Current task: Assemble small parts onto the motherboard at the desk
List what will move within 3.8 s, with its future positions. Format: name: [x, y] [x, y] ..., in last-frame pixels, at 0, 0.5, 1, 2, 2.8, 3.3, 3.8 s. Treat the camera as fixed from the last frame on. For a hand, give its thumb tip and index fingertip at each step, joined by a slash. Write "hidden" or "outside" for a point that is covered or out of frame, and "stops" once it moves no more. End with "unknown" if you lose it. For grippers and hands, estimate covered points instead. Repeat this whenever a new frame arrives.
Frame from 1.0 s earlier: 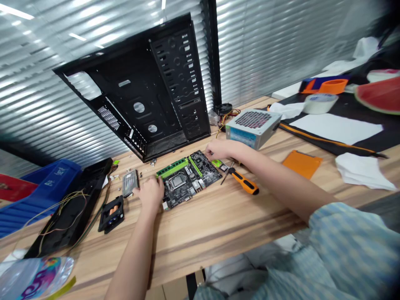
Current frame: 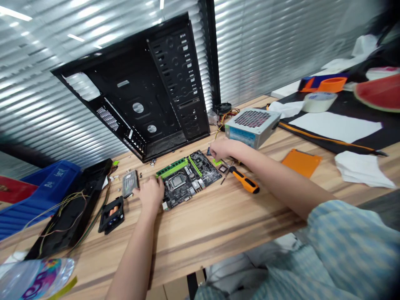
small silver metal part: [209, 151] [208, 152] [209, 153] [209, 153] [207, 154] [204, 155] [202, 156]
left hand: [159, 177]/[158, 182] [159, 177]/[159, 178] [159, 178]/[159, 178] [159, 178]/[159, 177] [159, 176]/[156, 174] [159, 176]/[157, 175] [157, 175]/[158, 173]
right hand: [218, 161]/[216, 159] [215, 164]/[215, 160] [212, 161]/[214, 158] [217, 165]/[214, 165] [211, 161]/[211, 161] [207, 162]/[210, 159] [205, 160]/[205, 158]

